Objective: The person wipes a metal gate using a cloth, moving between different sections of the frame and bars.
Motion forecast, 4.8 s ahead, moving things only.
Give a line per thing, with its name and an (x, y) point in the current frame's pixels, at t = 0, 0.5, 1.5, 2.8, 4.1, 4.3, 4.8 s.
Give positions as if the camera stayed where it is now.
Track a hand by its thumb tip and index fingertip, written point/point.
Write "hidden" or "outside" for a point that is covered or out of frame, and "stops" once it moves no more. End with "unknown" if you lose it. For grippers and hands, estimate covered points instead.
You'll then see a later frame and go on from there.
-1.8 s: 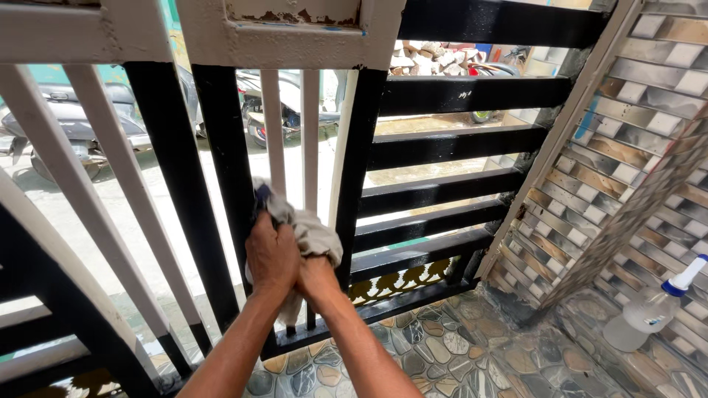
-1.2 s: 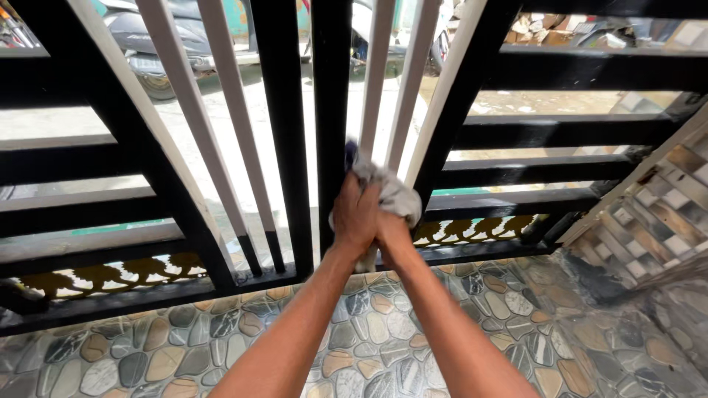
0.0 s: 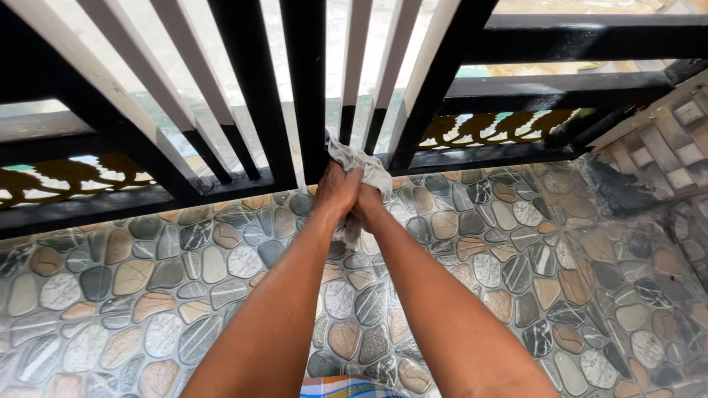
light grey cloth with navy trim: (361, 175) (362, 171) outside outside outside (452, 31) (382, 184)
left hand: (356, 167)/(340, 160) (359, 154)/(346, 152) outside outside outside outside (380, 171)/(374, 163)
right hand: (339, 184)/(338, 188) (343, 167)/(342, 169) outside (424, 33)/(411, 36) (442, 14)/(418, 29) (426, 34)/(406, 38) (374, 181)/(370, 180)

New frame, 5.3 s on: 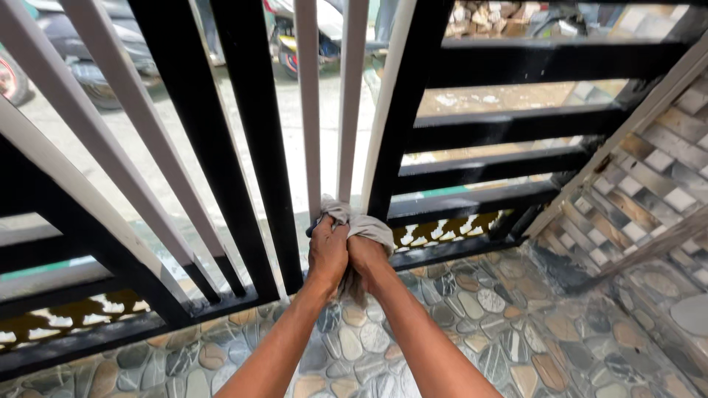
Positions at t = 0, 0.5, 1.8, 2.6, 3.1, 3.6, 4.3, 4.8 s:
light grey cloth with navy trim: (354, 234) outside hidden hidden hidden hidden hidden hidden
left hand: (343, 223)/(347, 218) outside unknown
right hand: (344, 223)/(340, 229) (330, 5)/(313, 4) unknown

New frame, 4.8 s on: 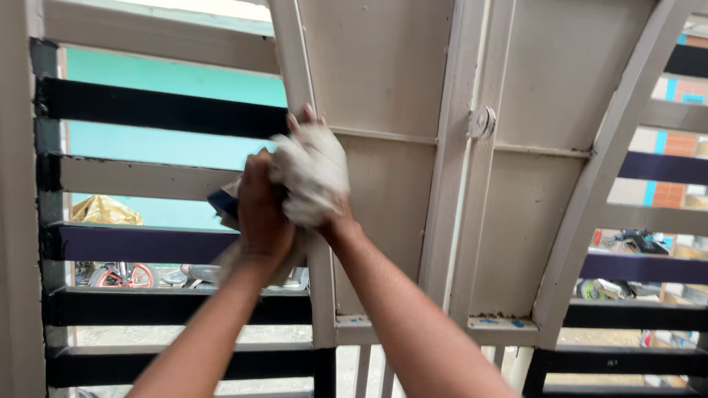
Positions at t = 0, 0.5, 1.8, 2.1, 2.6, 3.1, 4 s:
light grey cloth with navy trim: (290, 182) (267, 218) (228, 179) (258, 193) (267, 201) (251, 201) (170, 112)
left hand: (277, 172)/(262, 151) (293, 180)/(294, 151) (254, 157)/(231, 138) (261, 184)/(268, 158) (256, 181)/(264, 158) (249, 196)/(252, 162) (235, 107)/(225, 75)
right hand: (289, 150)/(295, 106) (293, 175)/(302, 136) (298, 174)/(326, 131) (299, 178)/(322, 135) (297, 183)/(320, 139) (292, 186)/(314, 140) (250, 128)/(282, 77)

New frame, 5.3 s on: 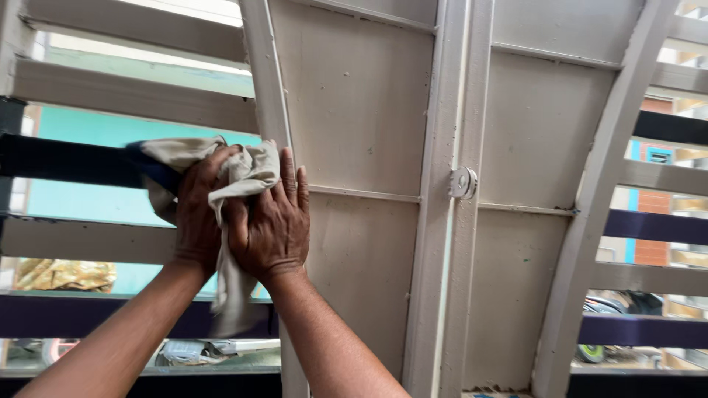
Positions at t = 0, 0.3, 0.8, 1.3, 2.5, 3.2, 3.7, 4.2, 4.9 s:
light grey cloth with navy trim: (216, 188) (127, 173) (149, 182) (172, 225) (151, 241) (107, 248) (122, 234) (139, 252) (126, 279)
left hand: (231, 187)/(225, 153) (148, 158)/(143, 128) (146, 164)/(151, 137) (145, 212)/(145, 188) (153, 228)/(154, 229) (136, 202)/(118, 202) (194, 227)/(168, 221) (193, 247)/(176, 223) (188, 308)/(189, 274)
right hand: (218, 197)/(250, 153) (212, 201)/(246, 151) (226, 195)/(259, 149) (224, 196)/(254, 153) (214, 216)/(238, 163) (213, 229)/(242, 172) (223, 217)/(244, 168) (227, 232)/(247, 180) (225, 267)/(251, 208)

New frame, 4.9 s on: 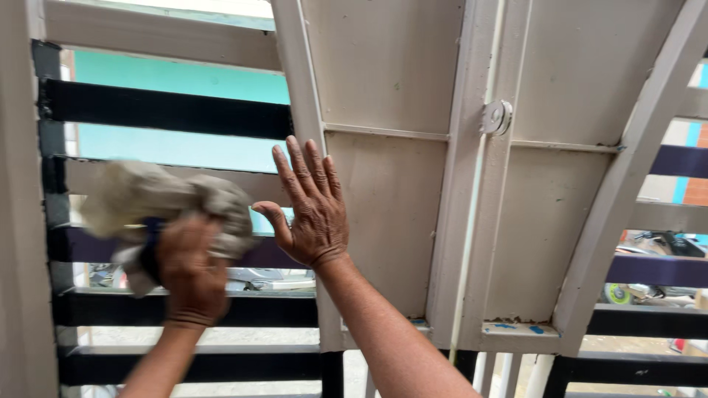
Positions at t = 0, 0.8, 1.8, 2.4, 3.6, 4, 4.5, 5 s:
light grey cloth with navy trim: (166, 216) (191, 243) (202, 241) (235, 247) (201, 289) (181, 305) (111, 303) (136, 286)
left hand: (225, 244)/(223, 213) (211, 261)/(202, 232) (262, 258)/(249, 233) (283, 266)/(285, 232) (239, 318)/(239, 304) (231, 307)/(221, 309) (163, 294)/(155, 291) (177, 287)/(169, 286)
right hand: (255, 204)/(277, 146) (248, 227)/(256, 175) (251, 264)/(259, 206) (259, 256)/(279, 200) (243, 308)/(247, 248) (249, 319)/(251, 260) (258, 317)/(266, 257) (260, 320)/(265, 263)

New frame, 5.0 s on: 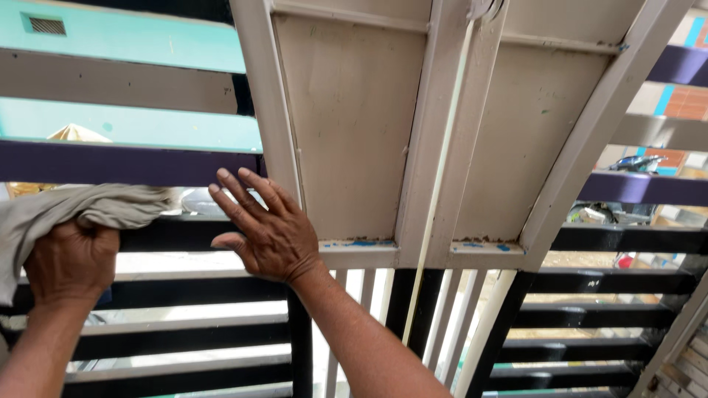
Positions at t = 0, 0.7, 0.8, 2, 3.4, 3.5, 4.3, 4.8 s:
light grey cloth with navy trim: (69, 219) (41, 241) (159, 245) (84, 292) (210, 303) (186, 296) (231, 294) (230, 300)
left hand: (118, 218)/(112, 219) (99, 232)/(85, 226) (198, 246)/(177, 222) (111, 287)/(96, 266) (151, 271)/(145, 296) (149, 265)/(145, 292) (142, 272)/(140, 299) (144, 282)/(132, 298)
right hand: (212, 246)/(211, 186) (209, 248)/(214, 183) (205, 248)/(211, 182) (170, 320)/(171, 267) (191, 315)/(207, 280) (179, 320)/(176, 283) (252, 304)/(248, 281) (256, 302)/(251, 280)

